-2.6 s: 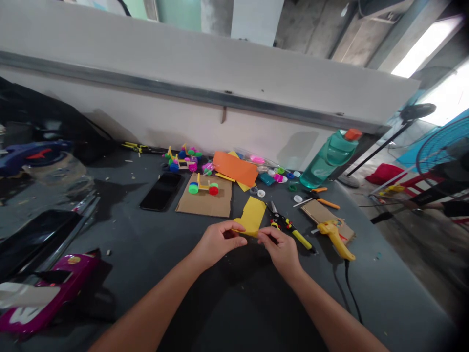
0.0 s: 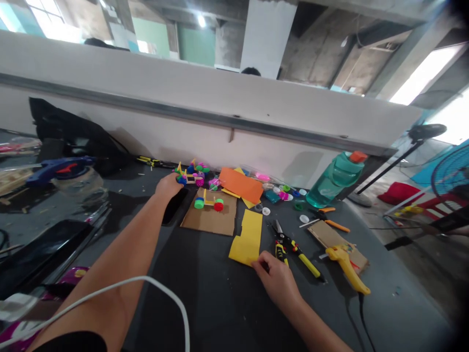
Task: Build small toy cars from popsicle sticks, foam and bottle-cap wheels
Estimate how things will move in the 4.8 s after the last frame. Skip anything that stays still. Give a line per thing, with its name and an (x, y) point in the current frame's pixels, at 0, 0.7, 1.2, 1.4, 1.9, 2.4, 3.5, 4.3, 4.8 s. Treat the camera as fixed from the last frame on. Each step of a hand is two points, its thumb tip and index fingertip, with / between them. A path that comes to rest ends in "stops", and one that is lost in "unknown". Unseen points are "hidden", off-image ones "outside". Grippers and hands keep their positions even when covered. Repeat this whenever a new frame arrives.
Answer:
yellow foam sheet: (248, 239) (247, 238) (252, 231) (271, 235) (287, 279) (247, 318) (239, 315) (236, 321) (238, 315)
toy car with blue and pink wheels: (190, 179) (189, 178) (209, 204) (223, 221) (233, 247) stops
right hand: (255, 262)/(260, 271) (254, 261)/(260, 271) (264, 254)/(264, 256) (286, 246)/(288, 247) (290, 243)/(287, 240) (245, 261)/(249, 261) (243, 264)/(238, 261) (248, 260)/(247, 258) (249, 263)/(248, 261)

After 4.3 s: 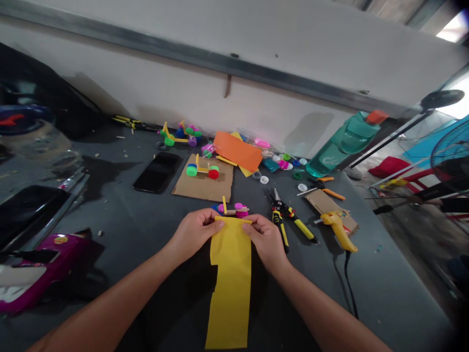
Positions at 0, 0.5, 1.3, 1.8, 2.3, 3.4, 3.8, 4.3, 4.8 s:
yellow foam sheet: (232, 279) (233, 273) (244, 279) (243, 282) (245, 280) (235, 286) (235, 284) (238, 275) (254, 297)
left hand: (225, 222)/(222, 226) (220, 223)/(222, 224) (230, 228)/(228, 231) (228, 228)/(227, 235) (231, 228)/(226, 235) (230, 229)/(225, 236) (227, 229)/(223, 236) (221, 223)/(217, 229) (233, 226)/(231, 234)
right hand: (244, 225)/(243, 223) (245, 228)/(244, 226) (242, 226)/(244, 229) (241, 228)/(243, 230) (245, 225)/(246, 230) (237, 235)/(237, 231) (243, 229)/(244, 233) (247, 228)/(244, 222) (232, 239)/(234, 240)

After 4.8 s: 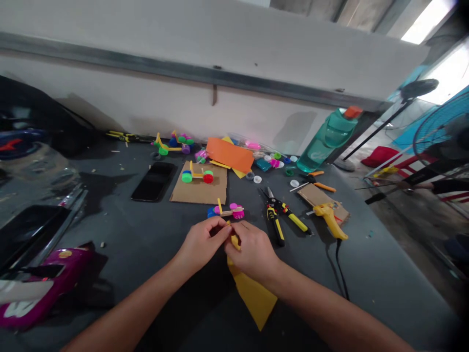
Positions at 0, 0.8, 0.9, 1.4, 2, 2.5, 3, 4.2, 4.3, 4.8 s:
yellow foam sheet: (253, 288) (244, 256) (240, 257) (243, 257) (244, 261) (250, 256) (249, 274) (243, 260) (243, 263) (248, 213)
toy car with blue and pink wheels: (226, 211) (217, 213) (215, 212) (216, 211) (215, 213) (217, 212) (171, 158) (175, 153) stops
left hand: (228, 225)/(227, 233) (212, 222)/(217, 210) (211, 222)/(217, 210) (211, 220)/(216, 208) (212, 220)/(217, 210) (208, 218)/(212, 206) (158, 169)/(157, 152) (146, 153)/(148, 142) (157, 157)/(163, 148) (242, 235)/(246, 217)
right hand: (229, 237)/(231, 238) (228, 207)/(231, 211) (225, 208)/(229, 212) (229, 209)/(232, 216) (226, 212)/(226, 217) (244, 212)/(248, 227) (251, 225)/(250, 236) (246, 227)/(246, 238) (247, 226)/(246, 238) (239, 248)/(234, 224)

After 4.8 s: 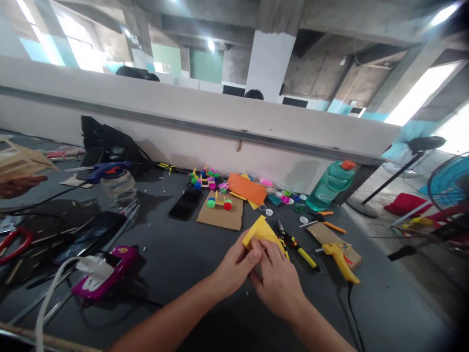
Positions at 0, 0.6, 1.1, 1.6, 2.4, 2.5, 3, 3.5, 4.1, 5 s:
yellow foam sheet: (262, 233) (252, 297) (244, 298) (247, 303) (250, 300) (250, 299) (258, 297) (263, 291) (254, 275) (248, 273)
left hand: (258, 247)/(261, 236) (253, 259)/(255, 263) (251, 249)/(250, 255) (252, 251)/(253, 258) (248, 248)/(250, 258) (249, 249)/(250, 256) (249, 249)/(249, 247) (247, 250)/(251, 253) (241, 234)/(240, 240) (238, 233)/(237, 242)
right hand: (255, 260)/(252, 241) (258, 256)/(255, 251) (262, 252)/(257, 255) (259, 255)/(256, 255) (261, 255)/(256, 251) (261, 255)/(256, 251) (261, 252)/(257, 250) (266, 253)/(262, 253) (252, 233)/(253, 227) (248, 235)/(249, 240)

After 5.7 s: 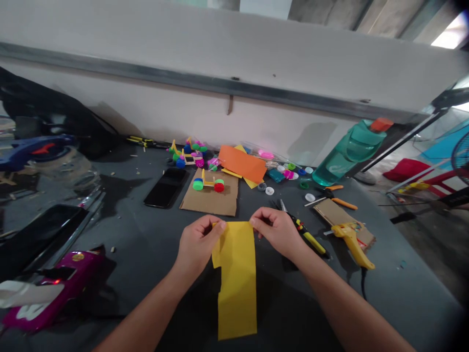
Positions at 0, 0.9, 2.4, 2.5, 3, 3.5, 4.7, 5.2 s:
yellow foam sheet: (237, 277) (237, 273) (222, 287) (217, 279) (230, 275) (222, 270) (211, 289) (230, 209)
left hand: (224, 223)/(223, 231) (218, 220)/(218, 229) (225, 229)/(223, 238) (218, 223)/(215, 233) (217, 220)/(216, 231) (225, 221)/(227, 224) (226, 232)/(223, 251) (245, 254)/(247, 252)
right hand: (252, 220)/(252, 227) (248, 220)/(252, 231) (242, 233)/(244, 239) (244, 228)/(246, 235) (244, 225)/(246, 231) (245, 222)/(248, 231) (240, 236)/(233, 236) (252, 210)/(251, 212)

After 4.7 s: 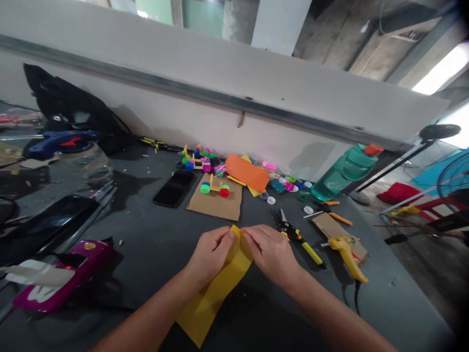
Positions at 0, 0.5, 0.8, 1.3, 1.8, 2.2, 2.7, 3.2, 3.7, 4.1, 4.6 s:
yellow foam sheet: (219, 284) (238, 212) (220, 227) (207, 224) (192, 224) (202, 226) (208, 227) (209, 230) stops
yellow and black snips: (292, 233) (292, 233) (292, 233) (289, 235) (253, 263) (256, 263) stops
left hand: (235, 232)/(231, 249) (253, 253)/(253, 253) (236, 230)/(235, 249) (234, 222)/(233, 241) (220, 216)/(224, 233) (227, 222)/(229, 241) (233, 226)/(237, 242) stops
right hand: (247, 237)/(240, 236) (259, 214)/(257, 216) (250, 221)/(245, 219) (292, 255)/(302, 235) (256, 292)/(247, 276) (259, 291)/(251, 276) (261, 289)/(255, 280) stops

